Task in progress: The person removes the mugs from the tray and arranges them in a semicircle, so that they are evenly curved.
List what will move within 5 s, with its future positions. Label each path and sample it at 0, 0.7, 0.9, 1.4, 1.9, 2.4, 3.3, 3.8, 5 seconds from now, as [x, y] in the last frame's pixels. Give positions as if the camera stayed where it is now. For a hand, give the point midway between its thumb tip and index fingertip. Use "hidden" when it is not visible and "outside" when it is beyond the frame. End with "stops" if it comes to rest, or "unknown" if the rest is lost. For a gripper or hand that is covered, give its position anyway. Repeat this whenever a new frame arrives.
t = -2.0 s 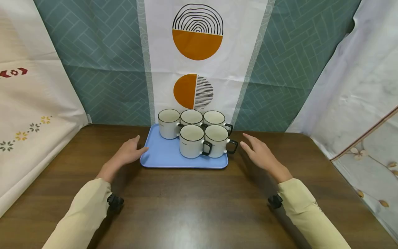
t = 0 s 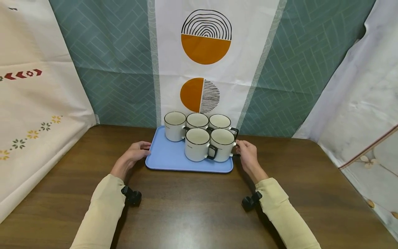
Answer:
white mug with black handle: [222, 145] [237, 132] [245, 125] [257, 122] [254, 130] [249, 131] stops
right hand: [235, 144] [253, 130] [262, 125] [274, 123] [268, 132] [263, 132] [261, 122] [238, 129] [209, 149]

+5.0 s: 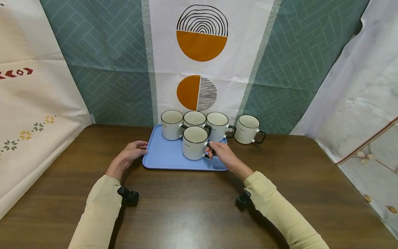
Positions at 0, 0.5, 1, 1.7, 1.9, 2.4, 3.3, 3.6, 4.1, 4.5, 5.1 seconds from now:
white mug with black handle: [195, 143] [197, 145] [206, 138] [236, 118] [247, 113] [272, 112] [275, 130] [272, 134] [270, 139] [267, 138] [267, 138]
right hand: [206, 147] [209, 149] [220, 141] [254, 120] [265, 115] [290, 113] [291, 133] [288, 137] [287, 142] [281, 142] [277, 143]

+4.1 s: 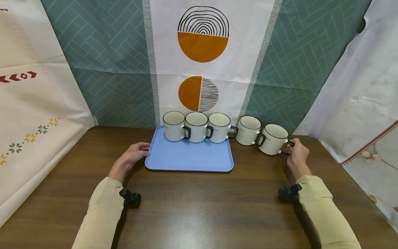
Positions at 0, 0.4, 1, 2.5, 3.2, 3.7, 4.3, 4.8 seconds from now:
right hand: [290, 142] [284, 143] [280, 144] [240, 128] [235, 131] [229, 133] [227, 131] [233, 128]

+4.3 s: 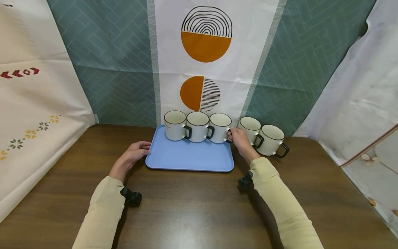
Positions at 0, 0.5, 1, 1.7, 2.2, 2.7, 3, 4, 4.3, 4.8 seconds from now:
white mug with black handle: [220, 128] [224, 126] [240, 123] [280, 126] [303, 127] [306, 140] [300, 146] [292, 154] stops
right hand: [228, 131] [234, 129] [256, 124] [299, 126] [324, 128] [325, 142] [320, 147] [308, 162] [306, 162] [304, 162]

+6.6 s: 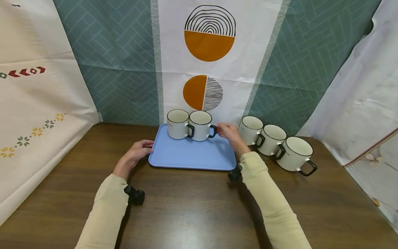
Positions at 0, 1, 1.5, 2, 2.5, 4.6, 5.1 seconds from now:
white mug with black handle: [200, 126] [206, 130] [215, 131] [227, 130] [247, 143] [296, 175] [297, 175]
right hand: [215, 125] [218, 130] [230, 131] [246, 131] [270, 144] [320, 182] [317, 184]

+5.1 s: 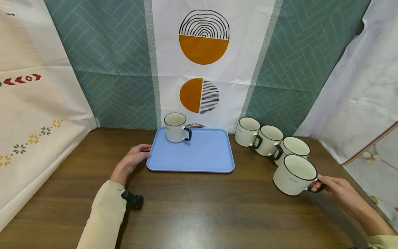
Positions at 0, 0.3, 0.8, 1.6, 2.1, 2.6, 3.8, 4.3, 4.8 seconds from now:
white mug with black handle: [175, 128] [175, 128] [175, 128] [175, 128] [175, 128] [175, 127] [186, 135] [200, 140] [217, 145]
right hand: [314, 183] [319, 174] [294, 148] [211, 134] [190, 128] [184, 127] [195, 134] [213, 138] [236, 145]

